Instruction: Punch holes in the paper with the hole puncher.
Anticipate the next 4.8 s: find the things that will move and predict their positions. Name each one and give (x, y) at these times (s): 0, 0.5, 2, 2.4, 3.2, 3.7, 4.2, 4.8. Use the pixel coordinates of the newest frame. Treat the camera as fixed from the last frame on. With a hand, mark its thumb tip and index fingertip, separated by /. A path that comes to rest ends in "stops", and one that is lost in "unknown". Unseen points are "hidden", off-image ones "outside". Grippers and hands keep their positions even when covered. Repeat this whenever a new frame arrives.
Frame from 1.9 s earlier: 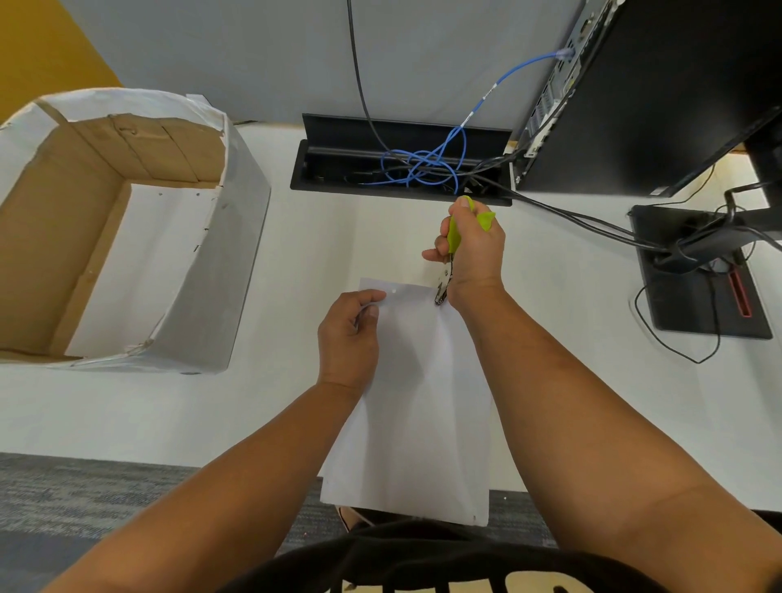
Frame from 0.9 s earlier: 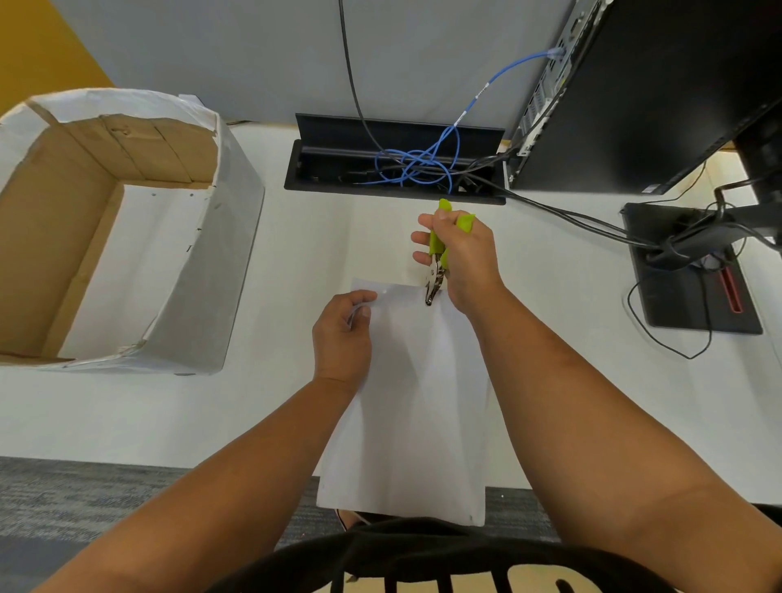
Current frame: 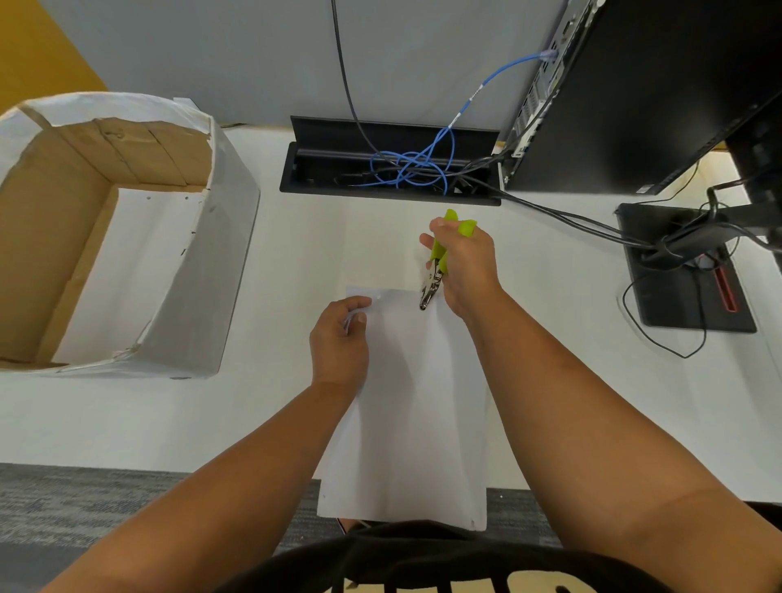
right hand: (431, 226)/(431, 223) (402, 240)/(400, 242) (417, 222)/(412, 222) (433, 222)/(430, 219) (419, 251)/(410, 226) (407, 246)/(408, 237) (420, 268)/(410, 236) (422, 259)/(413, 232)

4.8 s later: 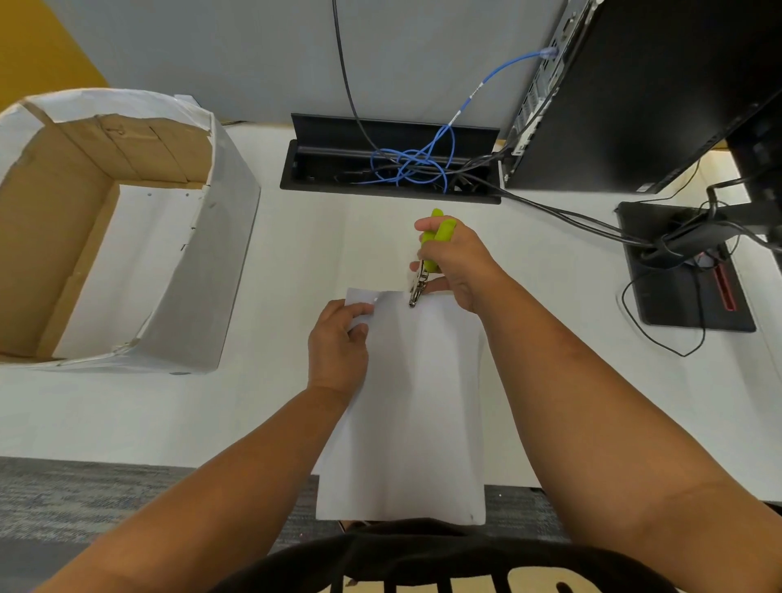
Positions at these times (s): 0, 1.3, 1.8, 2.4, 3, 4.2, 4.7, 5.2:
green-handled hole puncher: (428, 260) (420, 267) (433, 259) (448, 258) (448, 263) (464, 240) (452, 252) (458, 261)
left hand: (359, 325)/(371, 309) (397, 297)/(391, 298) (394, 299)/(395, 304) (394, 297)/(396, 302) (387, 295)/(391, 301) (402, 290)/(404, 298) (404, 290)/(407, 300) (414, 289)/(415, 297)
right hand: (421, 256)/(412, 229) (417, 277)/(408, 246) (428, 267)/(420, 235) (445, 261)/(438, 232) (432, 264)/(432, 277) (451, 216)/(469, 191) (441, 225)/(446, 211) (447, 219)/(445, 225)

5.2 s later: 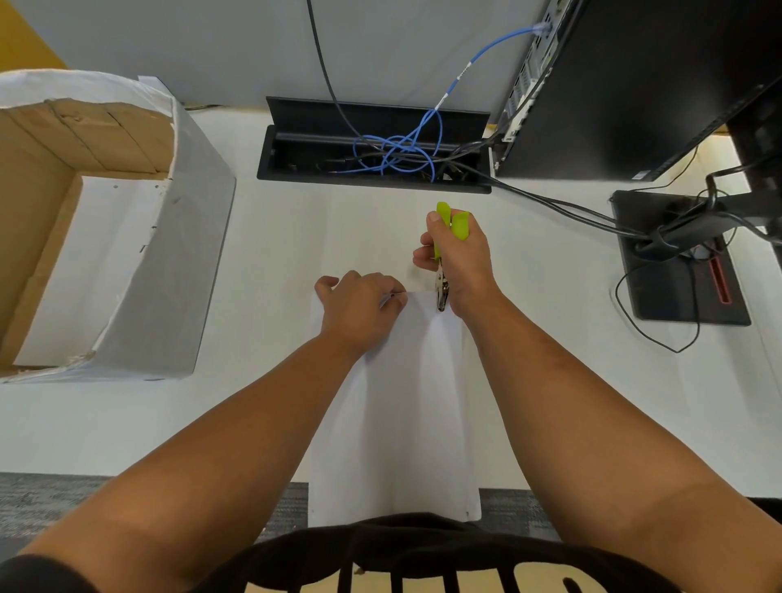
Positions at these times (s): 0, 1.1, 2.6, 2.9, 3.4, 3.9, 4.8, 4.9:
green-handled hole puncher: (445, 257) (448, 254) (445, 264) (447, 259) (432, 256) (425, 249) (490, 287) (491, 290)
right hand: (432, 213)/(431, 218) (441, 216)/(438, 231) (415, 258)/(406, 251) (426, 269)/(414, 241) (416, 275)/(396, 245) (414, 274)/(388, 246) (471, 291)/(490, 272) (472, 289)/(483, 270)

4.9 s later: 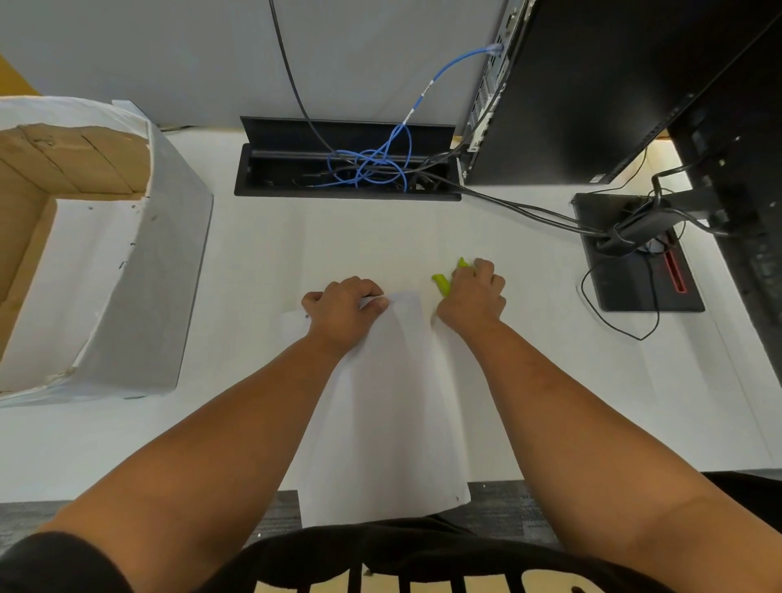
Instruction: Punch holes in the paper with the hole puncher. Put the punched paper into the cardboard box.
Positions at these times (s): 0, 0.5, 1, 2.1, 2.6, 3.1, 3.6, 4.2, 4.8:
white paper sheets: (373, 403) (369, 398) (378, 399) (376, 400) (368, 373) (355, 313) (341, 238) (344, 245) (344, 251)
green-handled hole puncher: (461, 287) (470, 307) stops
left hand: (381, 291)/(382, 301) (374, 285)/(374, 293) (348, 299)/(357, 300) (326, 297)/(340, 296) (309, 317)/(288, 298) (280, 261)/(273, 250) (250, 208)/(242, 186) (257, 233)/(245, 208) (271, 257)/(259, 242)
right hand: (447, 291)/(457, 273) (408, 310)/(400, 309) (408, 309)/(414, 316) (406, 310)/(405, 311) (422, 297)/(424, 304) (413, 240)/(410, 231) (406, 198)/(411, 156) (406, 223)/(409, 188) (401, 242)/(410, 213)

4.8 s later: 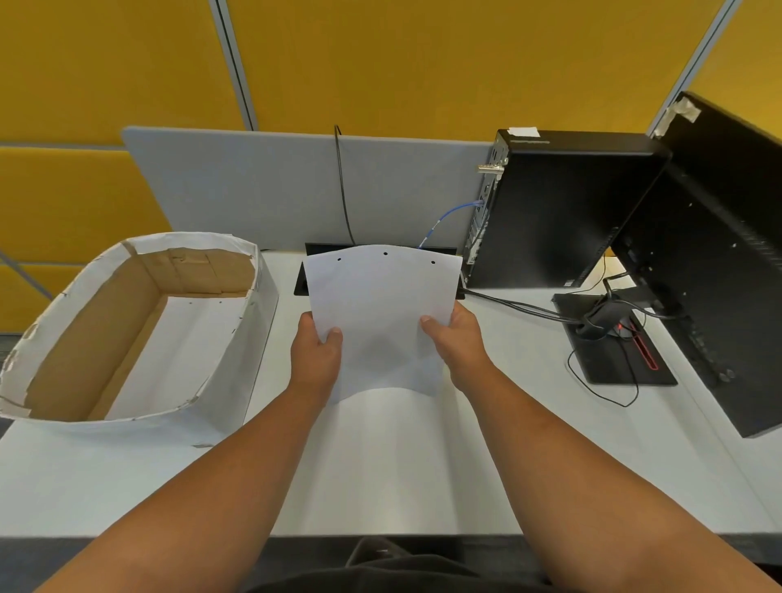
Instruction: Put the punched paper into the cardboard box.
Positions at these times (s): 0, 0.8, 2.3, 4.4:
white paper sheets: (384, 323) (384, 318) (380, 355) (168, 354)
left hand: (336, 325)/(329, 315) (333, 333)/(329, 317) (314, 364)/(308, 338) (142, 347)/(149, 350)
right hand: (422, 317)/(428, 300) (423, 325)/(426, 308) (427, 345)/(427, 321) (208, 347)/(210, 350)

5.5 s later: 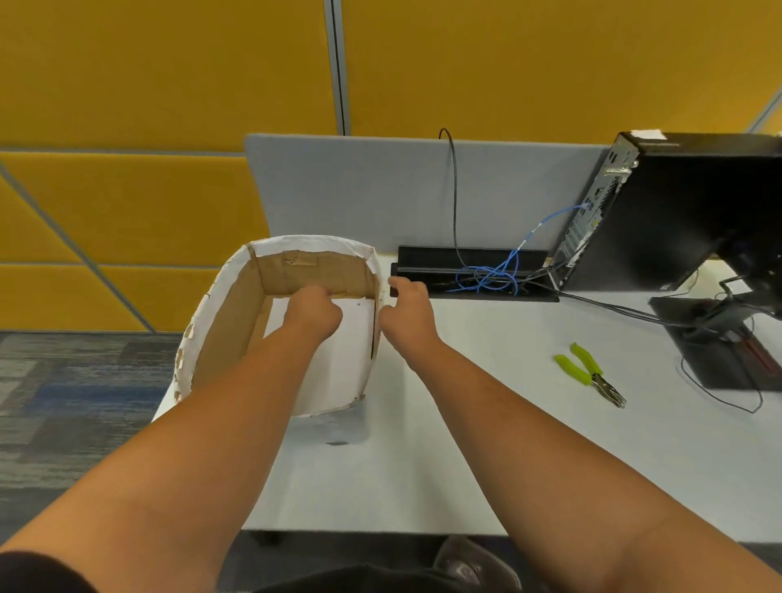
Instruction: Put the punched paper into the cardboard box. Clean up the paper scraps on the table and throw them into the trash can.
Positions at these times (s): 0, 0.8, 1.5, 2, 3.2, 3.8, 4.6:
left hand: (323, 304)/(325, 293) (469, 343)/(466, 329) (464, 382)/(440, 363) (440, 373)/(425, 343) (440, 370)/(414, 335) (430, 380)/(405, 337) (442, 397)/(419, 356)
right hand: (386, 310)/(389, 280) (541, 351)/(534, 322) (539, 395)/(555, 371) (524, 357)/(546, 339) (477, 365)/(462, 340) (448, 338)/(441, 316) (524, 368)/(515, 344)

